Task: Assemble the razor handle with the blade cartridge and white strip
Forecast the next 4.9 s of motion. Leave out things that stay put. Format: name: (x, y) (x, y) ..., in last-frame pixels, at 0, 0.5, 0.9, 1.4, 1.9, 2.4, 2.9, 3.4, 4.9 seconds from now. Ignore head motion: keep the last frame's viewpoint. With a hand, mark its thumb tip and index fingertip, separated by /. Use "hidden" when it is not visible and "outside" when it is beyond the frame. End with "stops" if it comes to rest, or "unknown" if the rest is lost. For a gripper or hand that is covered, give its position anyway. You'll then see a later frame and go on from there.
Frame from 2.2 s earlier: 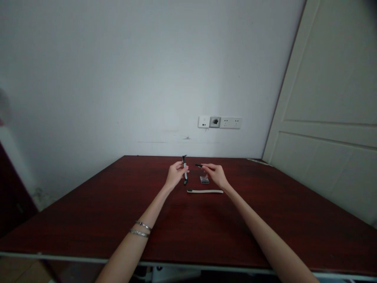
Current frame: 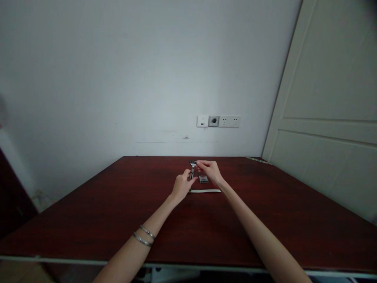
razor blade cartridge: (193, 163) (193, 164) (193, 164) (193, 165) (193, 165) (194, 164) (194, 165) (193, 165) (187, 153)
left hand: (197, 178)/(194, 175) (197, 178)/(194, 178) (197, 178)/(194, 179) (198, 178)/(197, 179) (198, 178)/(196, 180) (198, 179)/(194, 182) (198, 178)/(195, 181) (197, 177)/(196, 181) (192, 160)/(195, 163)
right hand: (197, 163)/(195, 163) (197, 164)/(194, 163) (196, 165)/(193, 164) (197, 165)/(194, 166) (197, 165)/(194, 167) (198, 165)/(195, 165) (198, 165)/(195, 166) (198, 165)/(195, 168) (190, 173)/(192, 179)

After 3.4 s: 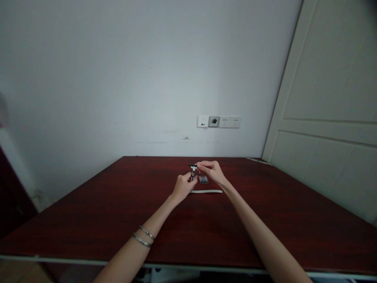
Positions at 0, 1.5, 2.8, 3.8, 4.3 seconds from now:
gray and black razor handle: (193, 175) (190, 168) (192, 180) (194, 183) (194, 183)
razor blade cartridge: (193, 166) (187, 153) (189, 173) stops
razor blade cartridge with green strip: hidden (185, 182) (185, 182) (187, 171) (192, 172)
left hand: (197, 178)/(196, 181) (192, 160)/(195, 164) (184, 187)/(186, 180) (188, 176)/(189, 170) (191, 177)/(194, 170)
right hand: (198, 166)/(195, 168) (190, 173)/(193, 180) (193, 187)/(197, 189) (199, 172)/(199, 175) (195, 173)/(194, 175)

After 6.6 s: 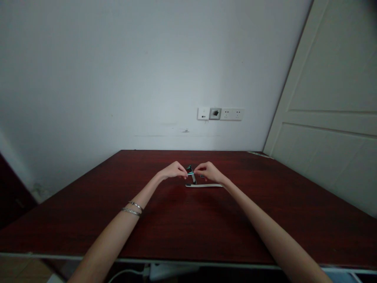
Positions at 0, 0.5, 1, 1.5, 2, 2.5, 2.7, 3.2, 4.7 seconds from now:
gray and black razor handle: (193, 177) (193, 177) (193, 177) (193, 177) (193, 177) (193, 177) (193, 177) (193, 177) (245, 171)
razor blade cartridge: (189, 168) (189, 168) (189, 168) (189, 168) (189, 168) (189, 168) (189, 168) (189, 168) (240, 165)
razor blade cartridge with green strip: (191, 174) (192, 172) (202, 169) (203, 172) (204, 173) (204, 174) (203, 175) hidden hidden
left hand: (187, 176)/(188, 178) (189, 174)/(189, 177) (198, 176)/(198, 166) (203, 178)/(203, 164) (202, 178)/(203, 166) (202, 178)/(203, 167) (202, 178)/(204, 167) (182, 157)/(183, 156) (202, 177)/(203, 167)
right hand: (194, 172)/(194, 174) (196, 171)/(196, 173) (205, 169)/(205, 171) (206, 171)/(206, 172) (207, 173)/(206, 174) (206, 171)/(203, 170) (207, 170)/(204, 170) (193, 174)/(195, 174) (244, 175)/(246, 176)

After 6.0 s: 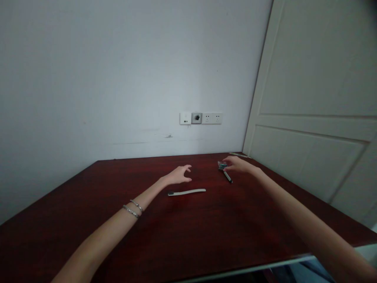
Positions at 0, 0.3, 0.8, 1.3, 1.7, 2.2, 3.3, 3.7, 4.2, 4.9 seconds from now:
clear plastic cartridge case: (222, 165) (234, 171) (233, 174) stops
white strip-like toothbrush: (187, 192) (187, 192) (187, 192) (187, 192) (187, 192) (233, 168) (236, 176) (239, 181) stops
left hand: (191, 181)/(192, 166) (186, 182)/(188, 180) (181, 181)/(182, 180) (165, 175)/(167, 173) (158, 175)/(160, 173) (156, 172)/(157, 171) (159, 176)/(159, 177) (159, 180)/(158, 178) stops
right hand: (221, 171)/(219, 163) (237, 175)/(235, 171) (237, 177)/(230, 170) (194, 189)/(192, 188) (192, 194)/(192, 194) (232, 170)/(234, 170) (230, 167)/(230, 166) (194, 173)/(192, 171) (187, 180)/(186, 177) (188, 180)/(187, 178)

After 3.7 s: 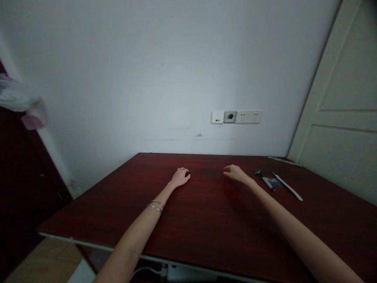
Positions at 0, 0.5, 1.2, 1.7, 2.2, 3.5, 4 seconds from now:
gray and black razor handle: (267, 182) (267, 182) (267, 182) (267, 182) (267, 181) (220, 165) (194, 177)
razor blade cartridge: (259, 172) (259, 172) (259, 172) (258, 172) (258, 171) (213, 154) (193, 166)
left hand: (190, 175)/(189, 173) (190, 175)/(189, 172) (188, 175)/(189, 173) (187, 175)/(189, 172) (186, 170)/(190, 169) (220, 162)/(221, 170) (195, 174)/(193, 178)
right hand: (225, 172)/(223, 170) (218, 178)/(216, 176) (219, 179)/(217, 176) (251, 170)/(250, 167) (267, 186)/(268, 183) (223, 172)/(222, 171) (283, 180)/(285, 181)

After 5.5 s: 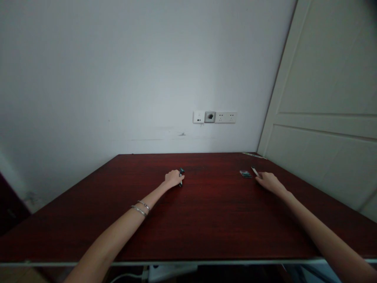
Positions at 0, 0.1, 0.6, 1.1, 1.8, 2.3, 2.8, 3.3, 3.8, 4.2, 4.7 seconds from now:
clear plastic cartridge case: (245, 174) (245, 174) (245, 174) (245, 174) (245, 174) (245, 172) (246, 173) (234, 170) (207, 176) (204, 177) (201, 177)
white strip-like toothbrush: (258, 175) (258, 173) (201, 175) (193, 178) (194, 183) stops
left hand: (184, 176)/(179, 180) (183, 174)/(179, 179) (182, 175)/(179, 179) (181, 175)/(179, 181) (181, 174)/(179, 180) (187, 168)/(186, 173) (190, 172)/(190, 177) (194, 173)/(193, 172) (204, 184)/(204, 173) (203, 184)/(202, 174) (201, 183)/(198, 175)
right hand: (256, 177)/(257, 179) (255, 175)/(256, 177) (201, 178)/(202, 178) (193, 184)/(194, 183) (193, 178)/(194, 175) (245, 175)/(246, 168) (246, 176)/(244, 167) (235, 173)/(234, 162) (210, 182)/(206, 166) (208, 183)/(205, 167) (216, 179)/(214, 171)

